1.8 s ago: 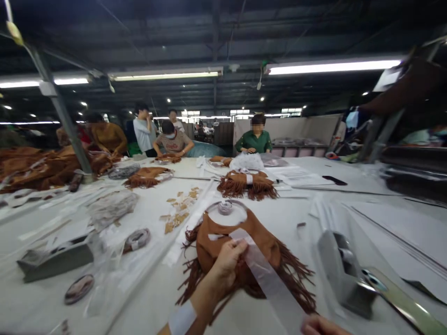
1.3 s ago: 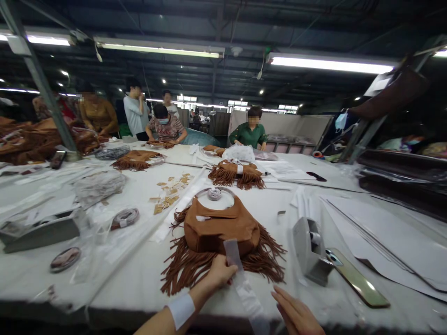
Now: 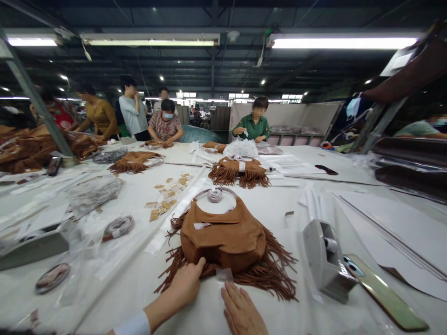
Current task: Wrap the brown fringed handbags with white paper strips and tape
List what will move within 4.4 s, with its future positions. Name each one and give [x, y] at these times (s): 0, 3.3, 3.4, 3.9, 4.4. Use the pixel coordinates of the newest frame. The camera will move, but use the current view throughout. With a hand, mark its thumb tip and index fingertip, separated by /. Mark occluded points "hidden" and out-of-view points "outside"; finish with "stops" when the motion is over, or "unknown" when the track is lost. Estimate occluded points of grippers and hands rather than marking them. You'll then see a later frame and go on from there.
translucent white paper strip: [226, 285] [218, 318] [224, 313] [225, 307] [223, 311]
left hand: [194, 279]/[204, 262] [216, 213]/[213, 214] [216, 213]/[213, 214] [219, 211]/[215, 212] [214, 207]/[212, 202]
right hand: [232, 307]/[222, 289] [222, 326]/[216, 291] outside/[219, 304] [230, 315]/[220, 303] [248, 308]/[245, 286]

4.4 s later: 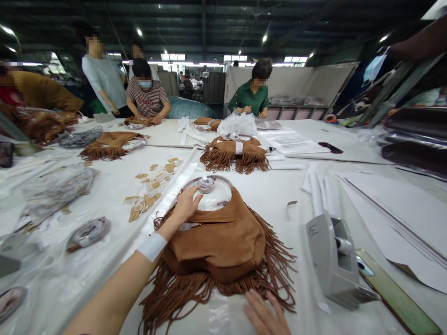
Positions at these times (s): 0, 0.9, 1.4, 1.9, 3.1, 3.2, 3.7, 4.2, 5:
brown fringed handbag: [218, 236] [210, 243] [217, 240] [219, 242] [211, 238] [209, 236] [205, 237] [211, 242] [210, 240]
translucent white paper strip: [219, 312] [219, 312] [215, 309] [211, 311] [195, 297] stops
left hand: [205, 205]/[202, 198] [159, 283]/[168, 277] [210, 202]/[205, 200] [211, 200]/[208, 199] [206, 264]/[206, 264] [200, 261]/[201, 255] [175, 258]/[173, 262] [177, 267]/[174, 273] [174, 269]/[169, 271]
right hand: [245, 332]/[242, 307] [268, 307]/[261, 291] unknown

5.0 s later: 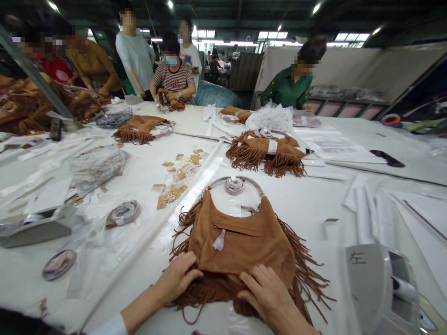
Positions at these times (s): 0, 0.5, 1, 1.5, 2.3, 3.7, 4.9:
brown fringed handbag: [239, 249] [239, 253] [238, 252] [238, 256] [234, 268] [234, 266] hidden
left hand: [201, 271]/[196, 272] [218, 259]/[213, 268] [209, 310]/[207, 277] [206, 310]/[208, 284] [203, 296]/[214, 283] [224, 292]/[224, 294] unknown
right hand: [239, 286]/[241, 278] [244, 286]/[237, 283] [223, 298]/[227, 286] [219, 302]/[220, 300] [272, 320]/[252, 311] [250, 302]/[244, 305] unknown

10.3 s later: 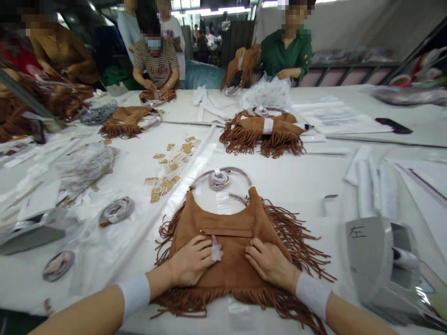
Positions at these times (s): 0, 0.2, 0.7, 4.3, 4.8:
left hand: [208, 264]/[224, 256] [212, 264]/[225, 252] [219, 262]/[225, 250] unknown
right hand: [248, 254]/[246, 253] [247, 249]/[250, 248] [250, 246]/[252, 246] unknown

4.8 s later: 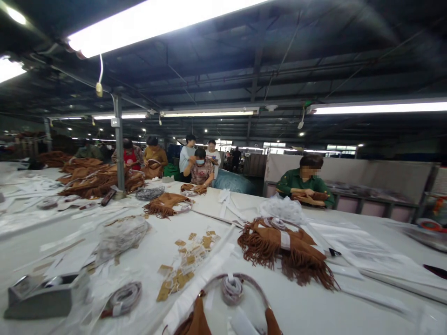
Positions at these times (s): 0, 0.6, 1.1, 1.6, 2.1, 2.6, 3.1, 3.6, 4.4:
brown fringed handbag: [230, 330] [230, 330] [230, 330] [230, 330] outside outside outside stops

